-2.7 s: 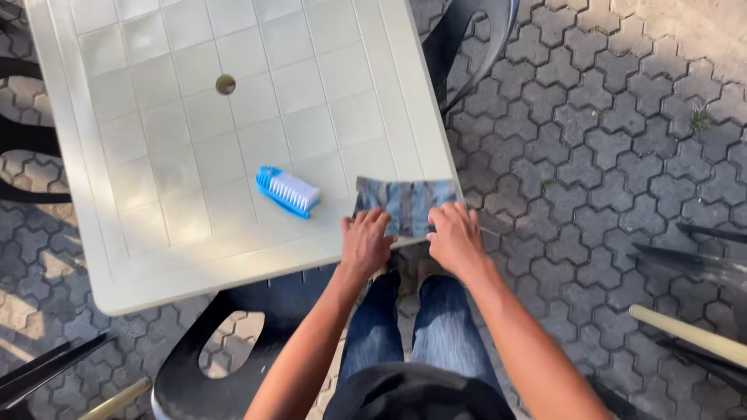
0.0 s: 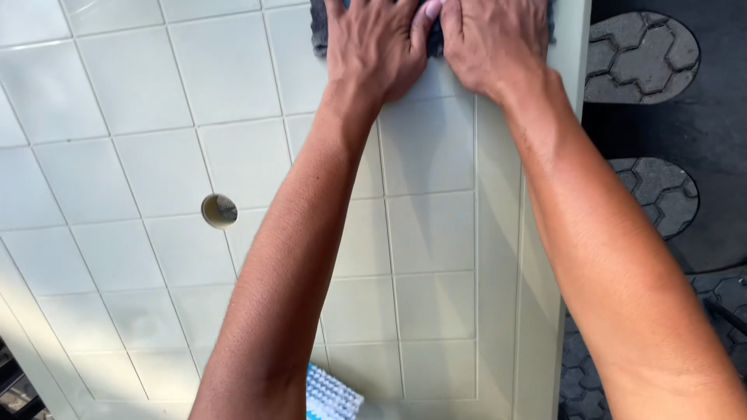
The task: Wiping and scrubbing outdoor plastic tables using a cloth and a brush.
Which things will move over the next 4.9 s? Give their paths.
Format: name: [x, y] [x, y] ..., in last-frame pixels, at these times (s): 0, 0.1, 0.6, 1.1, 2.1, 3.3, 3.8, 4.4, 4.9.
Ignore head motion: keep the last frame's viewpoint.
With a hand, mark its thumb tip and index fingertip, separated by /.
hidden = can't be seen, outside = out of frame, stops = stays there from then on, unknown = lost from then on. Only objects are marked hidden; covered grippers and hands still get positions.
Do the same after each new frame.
blue-gray cloth: [432, 21] [434, 60] [475, 374] [440, 372] outside outside outside hidden hidden
blue scrub brush with white bristles: [328, 394] [328, 394] [328, 394] [328, 394] outside outside outside outside hidden
right hand: outside [445, 71]/[455, 20] [485, 382]/[499, 350] [401, 373]/[458, 337] outside outside outside unknown

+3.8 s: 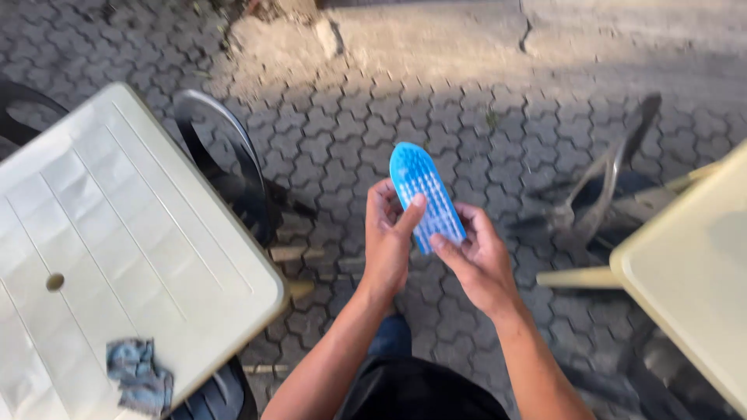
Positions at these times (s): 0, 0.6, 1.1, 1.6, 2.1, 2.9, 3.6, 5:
blue scrub brush with white bristles: [425, 197] outside outside outside outside outside outside hidden
left hand: [420, 200]/[406, 186] outside outside outside outside outside outside outside
right hand: [439, 234]/[446, 207] outside outside outside outside outside outside outside

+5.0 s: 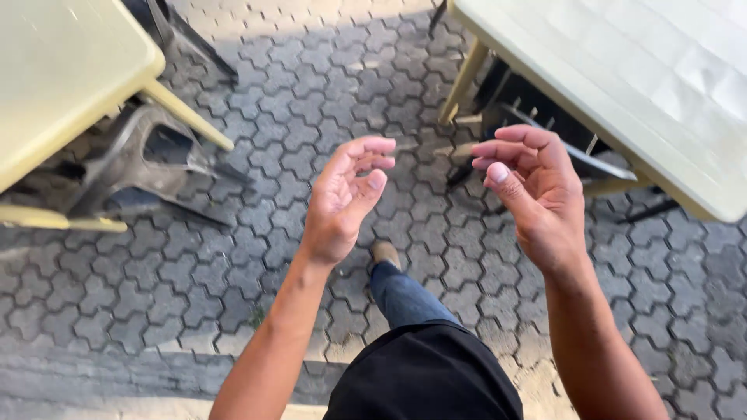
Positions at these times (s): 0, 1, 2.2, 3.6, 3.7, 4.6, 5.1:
blue-gray cloth: hidden outside outside outside outside [549, 4] [527, 23]
left hand: [383, 177]/[382, 142] outside outside outside outside outside outside
right hand: [495, 163]/[503, 128] outside outside outside outside [537, 0]/[553, 19] [514, 18]/[531, 38]

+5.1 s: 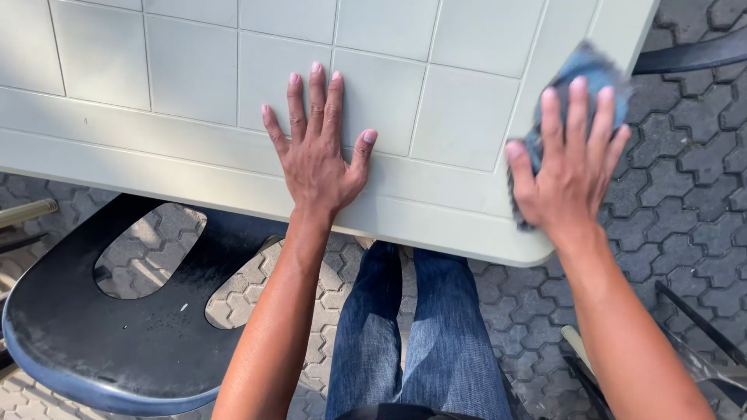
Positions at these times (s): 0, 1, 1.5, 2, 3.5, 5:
blue-gray cloth: [572, 123] [322, 3] [227, 49] [168, 97] [69, 33] outside
left hand: [371, 132]/[333, 78] [217, 20]/outside [149, 17]/outside [137, 97]/[76, 66] outside outside
right hand: [505, 150]/[541, 94] [302, 77]/[282, 14] [224, 110]/[198, 54] [182, 161]/[146, 107] [31, 44]/outside outside

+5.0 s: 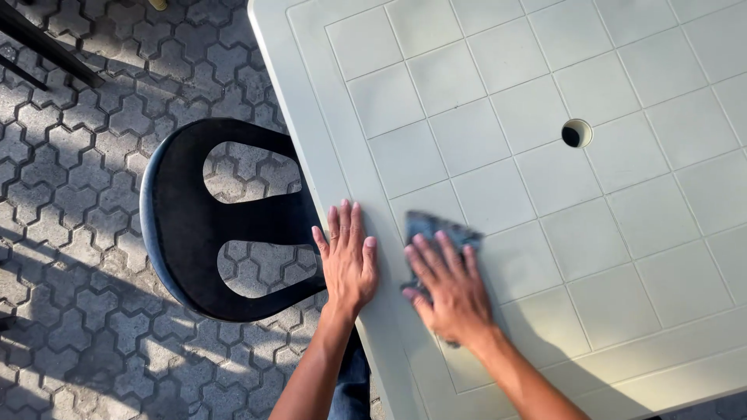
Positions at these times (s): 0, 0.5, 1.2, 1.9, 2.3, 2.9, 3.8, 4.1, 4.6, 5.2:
blue-gray cloth: [441, 257] [396, 171] [501, 110] [499, 128] [422, 61] [285, 13] outside outside outside outside
left hand: [371, 240]/[354, 207] [342, 168]/[328, 132] [345, 122]/[334, 94] [444, 150]/[444, 117] [332, 95]/[335, 66] [264, 6]/outside outside outside outside outside
right hand: [407, 283]/[410, 239] [364, 202]/[367, 158] [448, 120]/[478, 91] [455, 144]/[484, 109] [375, 74]/[403, 41] [255, 37]/outside outside outside outside outside

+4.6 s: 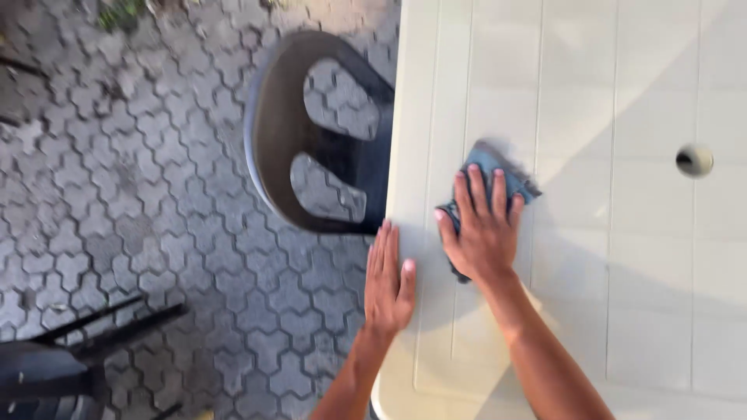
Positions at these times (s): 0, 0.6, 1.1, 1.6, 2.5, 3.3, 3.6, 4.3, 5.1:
blue-gray cloth: [488, 196] [474, 92] outside outside [552, 183] [520, 223] [300, 322] hidden hidden
left hand: [410, 260]/[391, 226] [419, 123]/[409, 99] [418, 15]/outside outside [508, 115]/[513, 77] [484, 147]/[511, 115] [228, 269]/[344, 160] unknown
right hand: [432, 223]/[448, 183] [430, 119]/[448, 79] [417, 22]/outside outside [498, 185]/[530, 164] [578, 178]/[562, 162] [302, 293]/[358, 202] unknown

